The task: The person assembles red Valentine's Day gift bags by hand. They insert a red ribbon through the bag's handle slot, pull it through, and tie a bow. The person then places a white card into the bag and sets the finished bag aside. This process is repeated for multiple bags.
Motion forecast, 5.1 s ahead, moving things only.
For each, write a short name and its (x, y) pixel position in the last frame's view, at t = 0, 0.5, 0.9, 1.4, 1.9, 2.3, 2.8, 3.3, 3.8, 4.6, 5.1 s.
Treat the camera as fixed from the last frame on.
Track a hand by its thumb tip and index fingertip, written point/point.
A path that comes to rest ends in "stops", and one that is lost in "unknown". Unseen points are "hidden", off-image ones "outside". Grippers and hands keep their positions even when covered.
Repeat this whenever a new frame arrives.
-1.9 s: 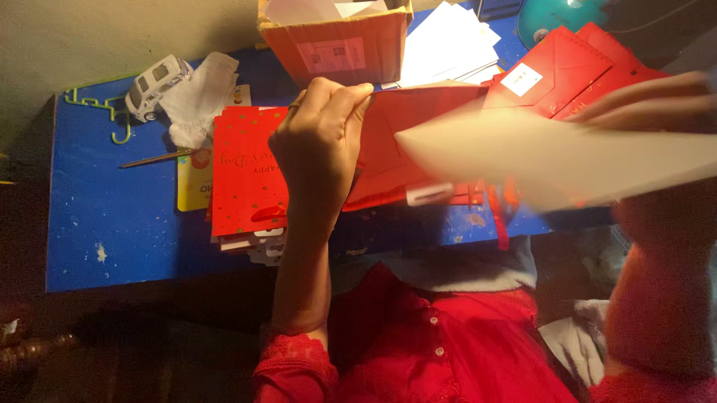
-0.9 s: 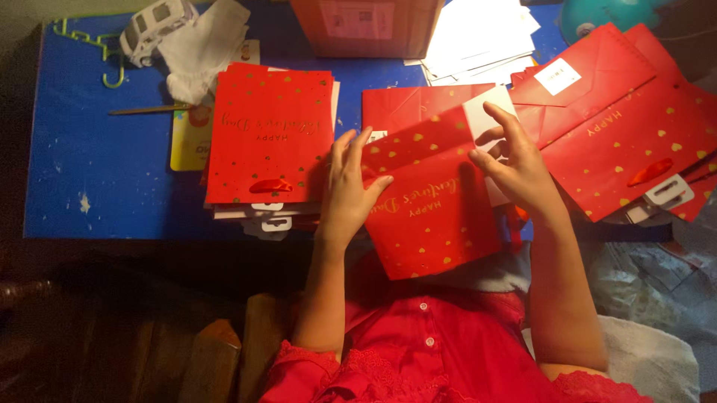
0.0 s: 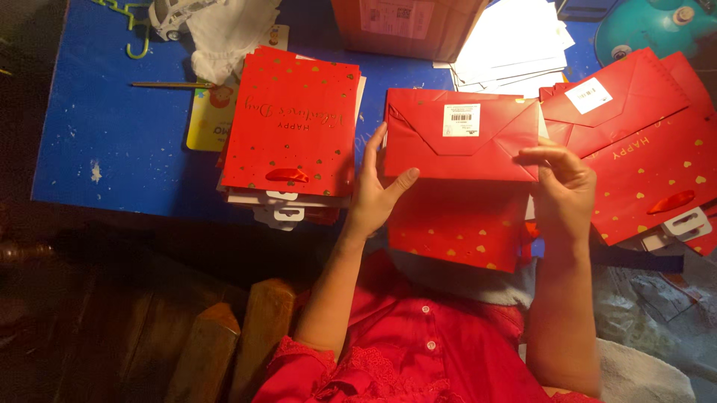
red Valentine's gift bag: (459, 185) (441, 165) (373, 111) (294, 126) (301, 132) (362, 142) (348, 115) (305, 132) (307, 135) (308, 148) (308, 148)
stack of red gift bags: (294, 127) (294, 127) (294, 127) (294, 127) (290, 155) (357, 154) (440, 134) (436, 126) (432, 129) (434, 133) (496, 122)
red ribbon: (287, 175) (287, 175) hidden hidden hidden hidden (427, 173) (420, 171) (420, 171) (438, 188) (521, 207)
left hand: (416, 171)/(385, 125) (404, 150)/(373, 108) (334, 89)/(314, 63) (262, 99)/(253, 96) (268, 113)/(276, 114) (317, 127)/(327, 125) (310, 104)/(316, 98) (277, 120)/(246, 89) (351, 146)/(336, 117) (397, 148)/(400, 140) (437, 151)/(443, 111)
right hand: (538, 164)/(528, 151) (491, 165)/(499, 134) (463, 136)/(435, 131) (366, 123)/(356, 130) (364, 109)/(337, 119) (435, 119)/(416, 111) (499, 141)/(505, 116) (351, 198)/(342, 171) (433, 193)/(422, 171) (479, 186)/(492, 155) (640, 209)/(625, 157)

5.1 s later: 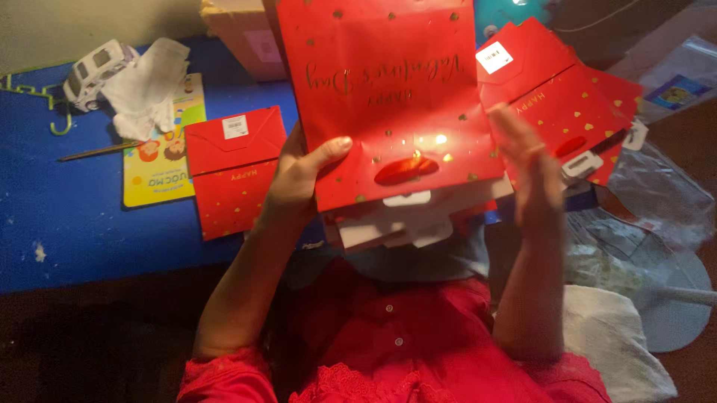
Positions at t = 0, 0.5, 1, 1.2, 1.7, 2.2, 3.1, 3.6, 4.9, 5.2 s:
white card: (440, 130) (442, 130) (423, 145) (411, 155) stops
stack of red gift bags: (387, 106) (290, 115) (495, 84) (549, 87) (552, 101) (546, 101) (558, 97) (548, 91) stops
red Valentine's gift bag: hidden hidden hidden hidden hidden hidden (564, 73) (383, 124) (340, 167) (341, 164)
red ribbon: (406, 170) (306, 184) (490, 125) (570, 130) (604, 128) (595, 129) (613, 116) (433, 127) (384, 155) (386, 156)
left hand: (339, 143)/(339, 107) (248, 162)/(257, 136) (423, 122)/(445, 126) (500, 132)/(495, 116) (536, 153)/(509, 125) (495, 210)/(499, 160) (542, 144)/(558, 131) (395, 173)/(398, 175) (391, 154)/(387, 155) (396, 158)/(394, 158)
right hand: (522, 150)/(505, 110) (418, 204)/(423, 164) (676, 192)/(653, 143) outside/(705, 119) (646, 133)/(667, 111) (598, 142)/(621, 121) (595, 158)/(641, 129) (477, 147)/(484, 119) (399, 158)/(397, 134) (397, 157)/(390, 142)

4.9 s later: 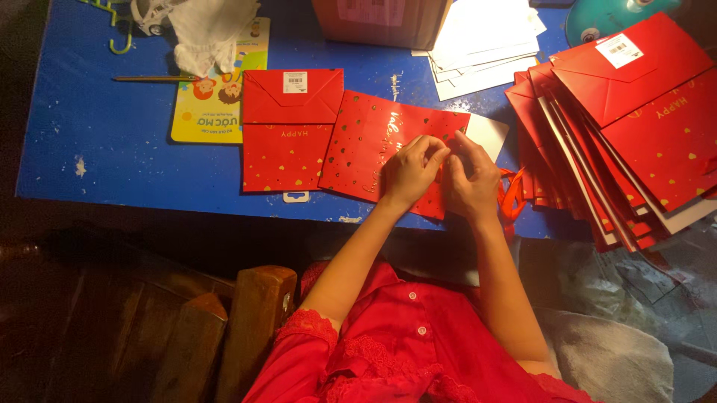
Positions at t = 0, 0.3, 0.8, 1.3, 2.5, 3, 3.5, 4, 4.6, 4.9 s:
red ribbon: (445, 151) (445, 152) (436, 145) (444, 151) (423, 151) (425, 151) (427, 151) (432, 157) (430, 154) (419, 155)
left hand: (448, 151)/(442, 151) (452, 156)/(449, 156) (435, 144)/(436, 148) (449, 153)/(449, 154) (430, 131)/(432, 138) (424, 128)/(426, 134) (426, 139)/(426, 143) (439, 140)/(432, 131) (438, 151)/(436, 149) (421, 151)/(418, 153)
right hand: (453, 157)/(458, 132) (451, 156)/(448, 138) (444, 146)/(441, 134) (453, 148)/(447, 137) (434, 139)/(432, 128) (431, 137)/(427, 129) (435, 143)/(430, 133) (444, 153)/(442, 134) (448, 158)/(451, 134) (462, 158)/(464, 137)

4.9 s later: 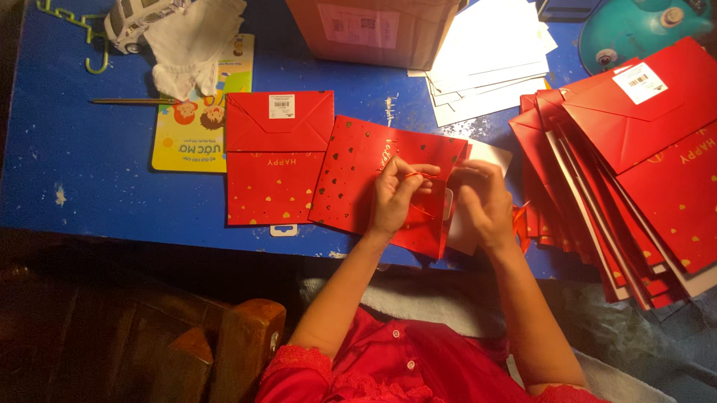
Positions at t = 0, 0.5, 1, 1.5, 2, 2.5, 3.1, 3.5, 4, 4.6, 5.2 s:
red ribbon: (417, 179) (417, 189) (415, 195) (405, 188) (412, 180) (404, 189) (409, 192) (410, 185) stops
left hand: (419, 174)/(416, 177) (430, 182)/(428, 177) (421, 178)/(421, 178) (411, 171)/(410, 171) (436, 187)/(429, 169) (426, 184)/(424, 180) (427, 181)/(424, 171) (420, 173)/(417, 170) stops
right hand: (462, 186)/(465, 163) (432, 189)/(434, 179) (447, 187)/(445, 189) (430, 199)/(430, 195) (436, 190)/(433, 186) (436, 186)/(433, 183) (439, 182)/(438, 175) stops

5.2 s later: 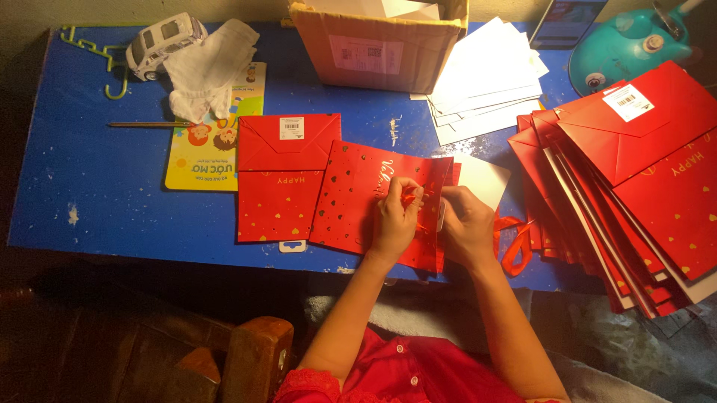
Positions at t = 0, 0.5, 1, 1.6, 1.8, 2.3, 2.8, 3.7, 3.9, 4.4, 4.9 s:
red Valentine's gift bag: (385, 205) (385, 205) (386, 205) (384, 198) (385, 194) (384, 195) (383, 195) (380, 193) stops
red ribbon: (411, 201) (412, 206) (395, 201) (383, 164) (387, 161) (388, 163) (390, 165) (399, 176) (397, 173) (386, 170) (378, 170)
left hand: (424, 189)/(417, 186) (420, 193)/(418, 190) (413, 185)/(405, 177) (426, 217)/(421, 216) (427, 214)/(423, 212) (424, 214)/(422, 212) (426, 213)/(423, 211) (428, 218)/(426, 214) (426, 215)/(424, 212) stops
right hand: (440, 198)/(440, 192) (440, 196)/(440, 192) (436, 199)/(436, 190) (447, 221)/(444, 206) (443, 225)/(445, 211) (438, 221)/(442, 211) (444, 215)/(442, 206) (445, 213)/(446, 208) (448, 211)/(450, 205) (440, 214)/(444, 208) (439, 216)/(440, 208)

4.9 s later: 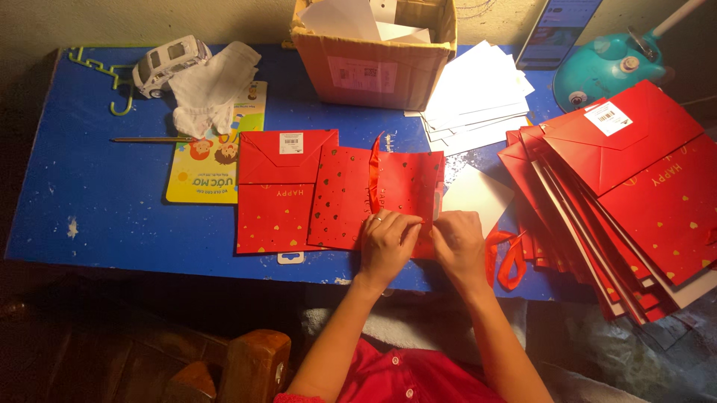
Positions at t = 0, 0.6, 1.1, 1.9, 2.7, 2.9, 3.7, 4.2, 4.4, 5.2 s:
red ribbon: (374, 185) (369, 185) (369, 193) (363, 210) (363, 213) (425, 223) (429, 224) (435, 224) (451, 223) (467, 224)
right hand: (434, 228)/(435, 220) (434, 229)/(435, 221) (440, 226)/(442, 212) (457, 217)/(466, 193) (444, 225)/(443, 221) (451, 218)/(453, 210) (453, 221)/(455, 207) (443, 229)/(441, 220) (461, 220)/(457, 215) (449, 223)/(451, 221)

